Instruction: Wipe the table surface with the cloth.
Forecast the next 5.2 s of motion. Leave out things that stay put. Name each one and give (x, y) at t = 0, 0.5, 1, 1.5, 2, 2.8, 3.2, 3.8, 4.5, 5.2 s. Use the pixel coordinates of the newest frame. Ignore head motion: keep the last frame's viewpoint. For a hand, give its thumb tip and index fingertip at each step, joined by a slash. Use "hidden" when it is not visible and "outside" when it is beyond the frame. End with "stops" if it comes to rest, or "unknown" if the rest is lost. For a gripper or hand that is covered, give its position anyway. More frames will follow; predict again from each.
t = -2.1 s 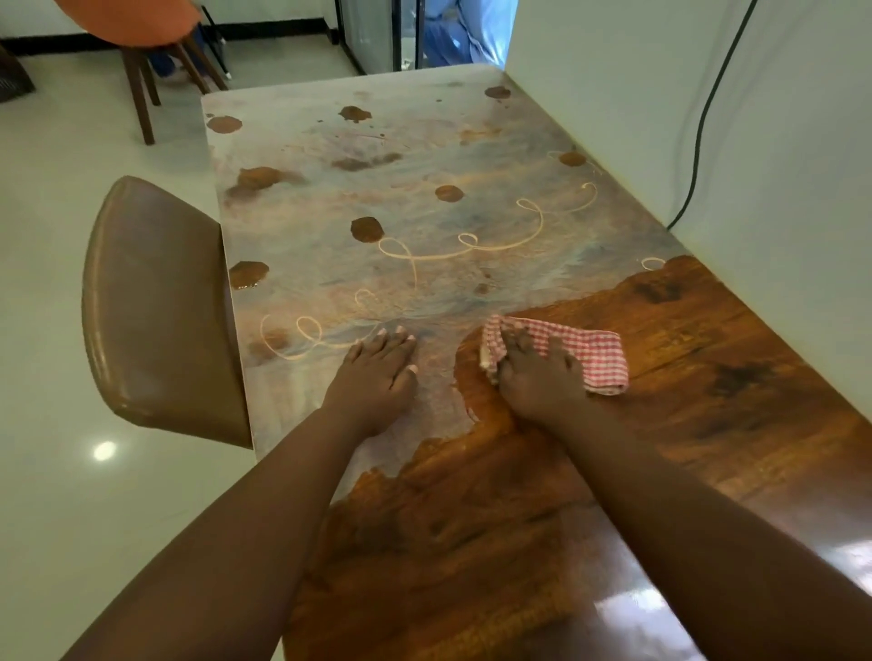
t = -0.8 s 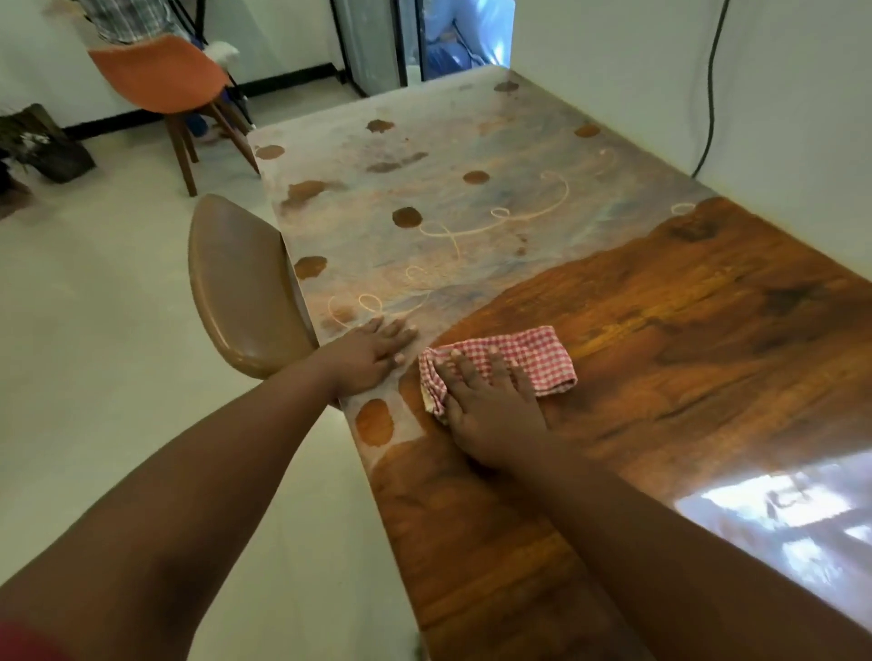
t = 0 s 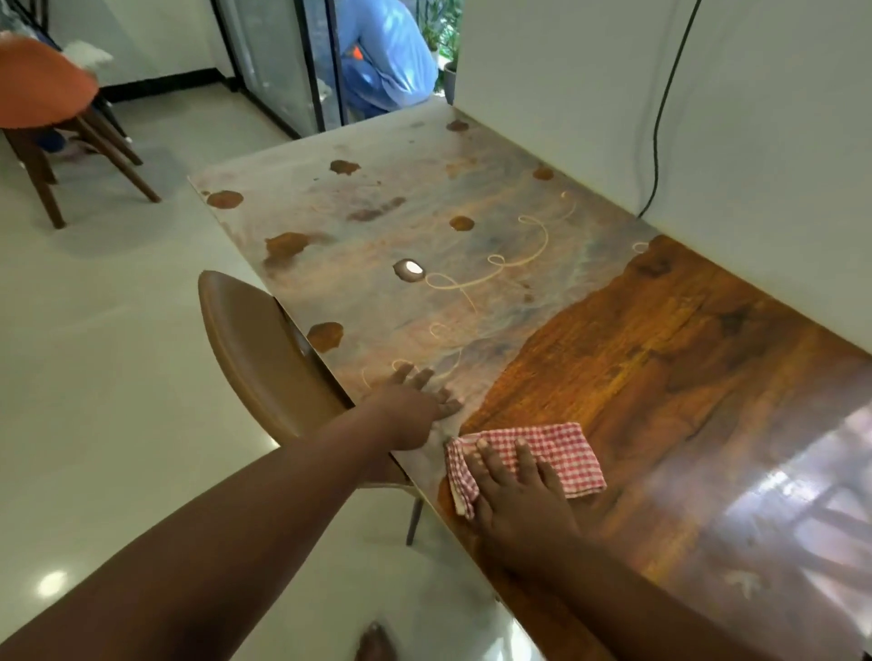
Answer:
red and white checkered cloth: (525, 461) (503, 462) (489, 478) (499, 461) (459, 428) (441, 396) (451, 403) (482, 368) (465, 384) (520, 357)
left hand: (427, 415)/(462, 396) (427, 409)/(465, 397) (417, 406)/(465, 395) (406, 377)/(431, 365) (378, 347)/(388, 344) (413, 302)/(421, 298) (412, 322)/(422, 301) (429, 332)/(432, 294) (475, 321)/(486, 283) (494, 308)/(492, 268)
right hand: (469, 500)/(467, 448) (450, 494)/(445, 451) (439, 523)/(426, 478) (461, 511)/(441, 475) (425, 475)/(405, 447) (411, 431)/(399, 408) (423, 433)/(413, 422) (450, 396)/(442, 367) (439, 422)/(424, 403) (486, 379)/(477, 353)

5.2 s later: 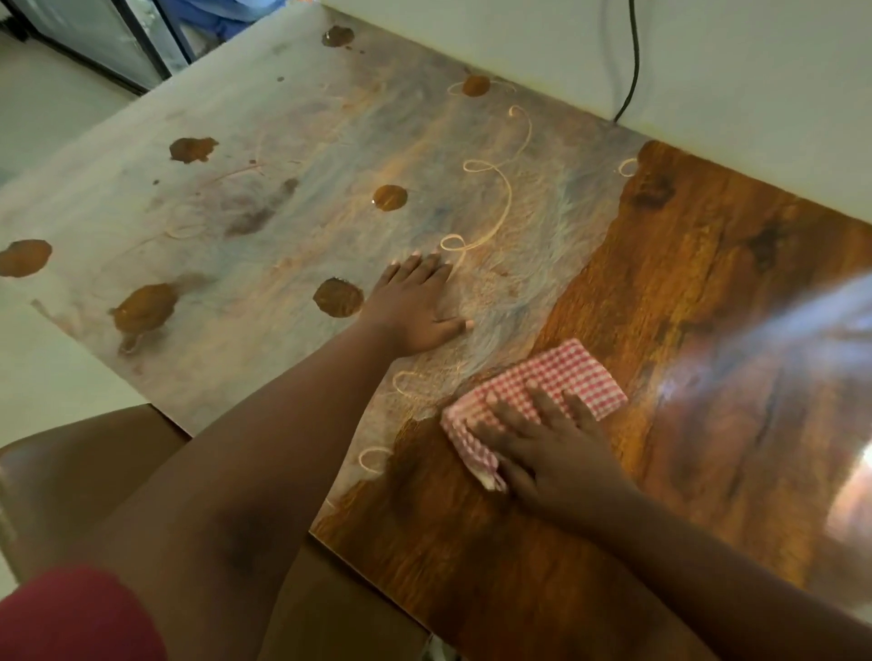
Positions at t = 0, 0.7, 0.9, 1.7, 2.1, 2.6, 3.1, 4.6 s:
red and white checkered cloth: (531, 405) (502, 375) (549, 337) (563, 278) (590, 277) (600, 226) (621, 191) (647, 143)
left hand: (469, 319)/(449, 257) (455, 298)/(450, 257) (454, 293)/(450, 254) (461, 224)/(453, 186) (462, 221)/(455, 180) stops
right hand: (495, 454)/(470, 410) (465, 426)/(442, 385) (518, 376)/(495, 343) (520, 305)/(507, 269) (561, 313)/(540, 286) (566, 250)/(554, 221) (583, 205)/(578, 181) (603, 145)/(616, 125)

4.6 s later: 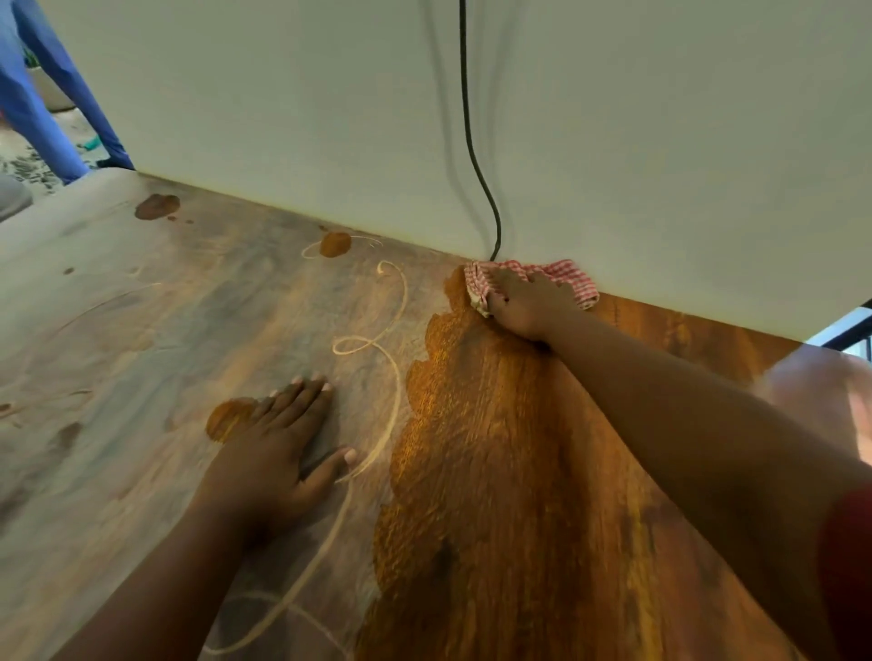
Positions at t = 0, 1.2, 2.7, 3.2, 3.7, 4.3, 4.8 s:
red and white checkered cloth: (531, 284) (449, 268) (384, 339) (405, 416) (380, 498) outside outside
left hand: (347, 454)/(323, 372) (345, 446)/(328, 369) (350, 447)/(315, 365) (354, 458)/(307, 361) (205, 516)/(150, 434) (156, 534)/(124, 467) (154, 552)/(125, 474)
right hand: (488, 292)/(495, 266) (400, 267)/(413, 243) (339, 370)/(328, 330) (365, 469)/(343, 414) (312, 552)/(304, 481) outside outside

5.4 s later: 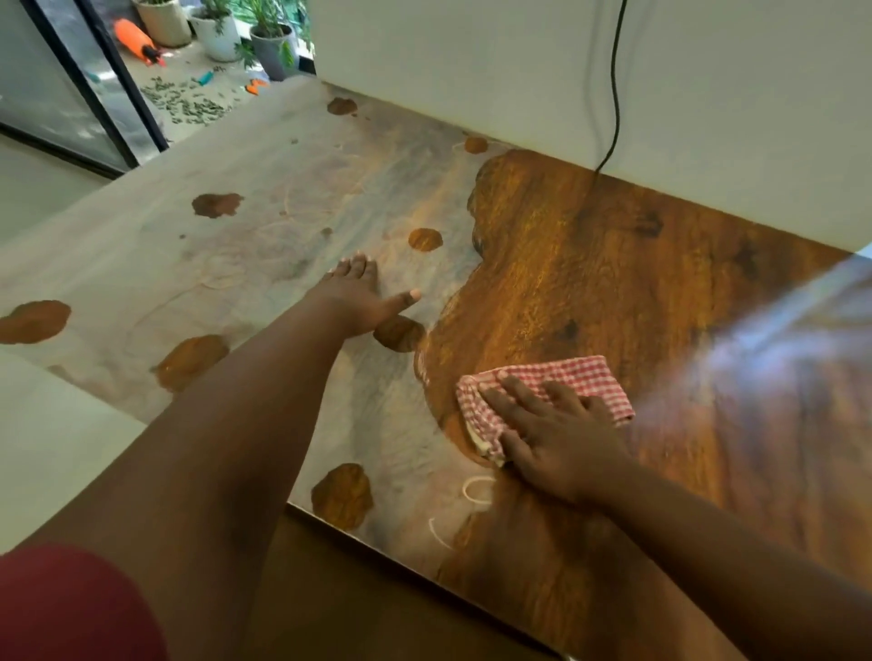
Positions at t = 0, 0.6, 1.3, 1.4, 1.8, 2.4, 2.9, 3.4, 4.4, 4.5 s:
red and white checkered cloth: (542, 401) (544, 458) (406, 475) (377, 457) (434, 455) (363, 407) (412, 356) (453, 317) (470, 301) (482, 279)
left hand: (416, 295)/(369, 255) (413, 310)/(371, 259) (411, 308)/(369, 258) (413, 307)/(370, 257) (414, 309)/(370, 258) (412, 305)/(372, 259) (406, 286)/(372, 258) (401, 265)/(375, 259) (360, 329)/(360, 252) (353, 313)/(345, 241)
right hand: (503, 424)/(490, 375) (500, 494)/(489, 437) (349, 513)/(346, 466) (322, 496)/(319, 454) (380, 492)/(368, 452) (300, 438)/(294, 416) (366, 373)/(360, 343) (401, 321)/(404, 293) (433, 313)/(428, 289) (436, 278)/(440, 256)

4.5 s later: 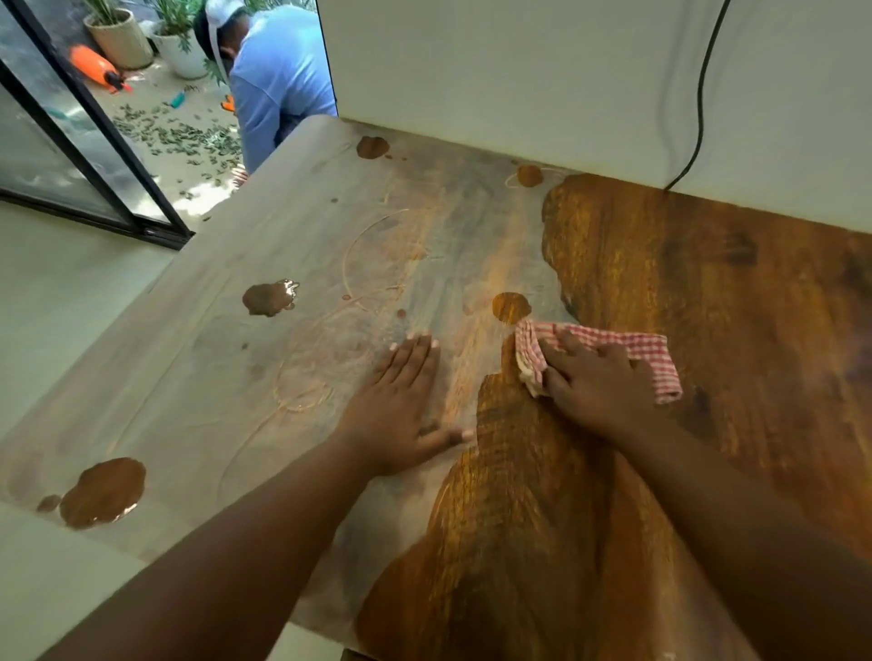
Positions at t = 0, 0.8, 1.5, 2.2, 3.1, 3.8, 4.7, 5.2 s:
red and white checkered cloth: (597, 360) (544, 367) (570, 385) (531, 369) (511, 316) (547, 294) (540, 199) (562, 186)
left hand: (471, 431)/(437, 337) (471, 424)/(436, 335) (467, 419)/(432, 337) (416, 348)/(407, 283) (458, 275)/(447, 226) (455, 252)/(444, 212) (454, 250)/(446, 207) (458, 251)/(446, 203)
right hand: (543, 363)/(536, 331) (497, 390)/(487, 346) (523, 400)/(521, 357) (478, 362)/(492, 331) (464, 323)/(471, 291) (505, 290)/(517, 268) (496, 196)/(508, 180) (521, 168)/(542, 161)

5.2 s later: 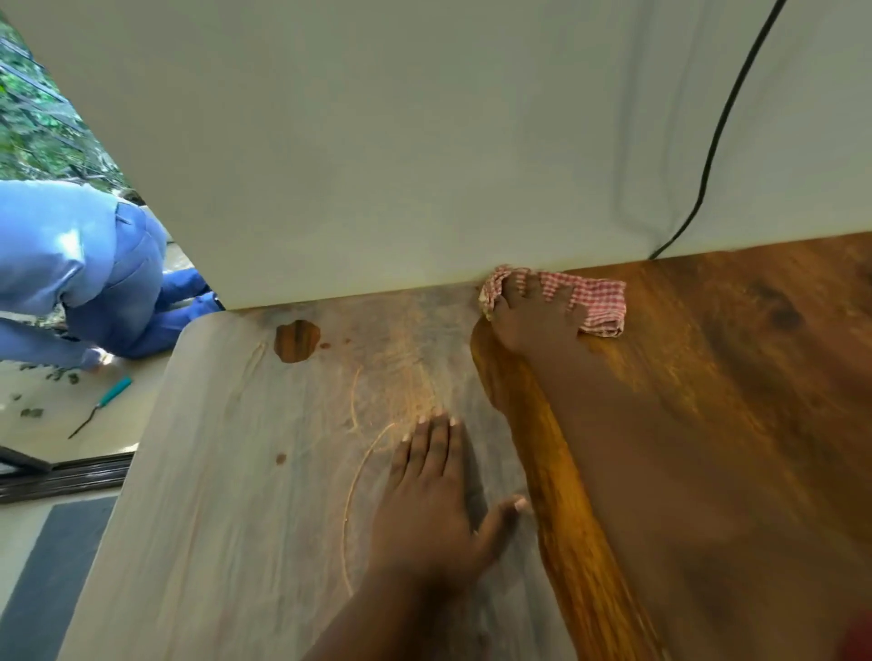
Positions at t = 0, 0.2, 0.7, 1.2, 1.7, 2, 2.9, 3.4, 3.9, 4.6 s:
red and white checkered cloth: (553, 300) (534, 305) (449, 311) (475, 312) (476, 325) (463, 308) (533, 337) (529, 356) (536, 413) outside
left hand: (520, 496)/(454, 409) (520, 494)/(454, 407) (514, 494)/(454, 404) (522, 495)/(453, 406) (525, 493)/(456, 405) (514, 493)/(456, 405) (517, 494)/(444, 408) (529, 503)/(432, 406) (543, 530)/(431, 406) outside/(372, 535)
right hand: (497, 296)/(511, 274) (491, 320)/(486, 291) (402, 327)/(399, 297) (432, 327)/(427, 298) (433, 350)/(424, 318) (407, 321)/(416, 292) (483, 356)/(479, 322) (475, 379)/(470, 343) (479, 448)/(468, 402) outside

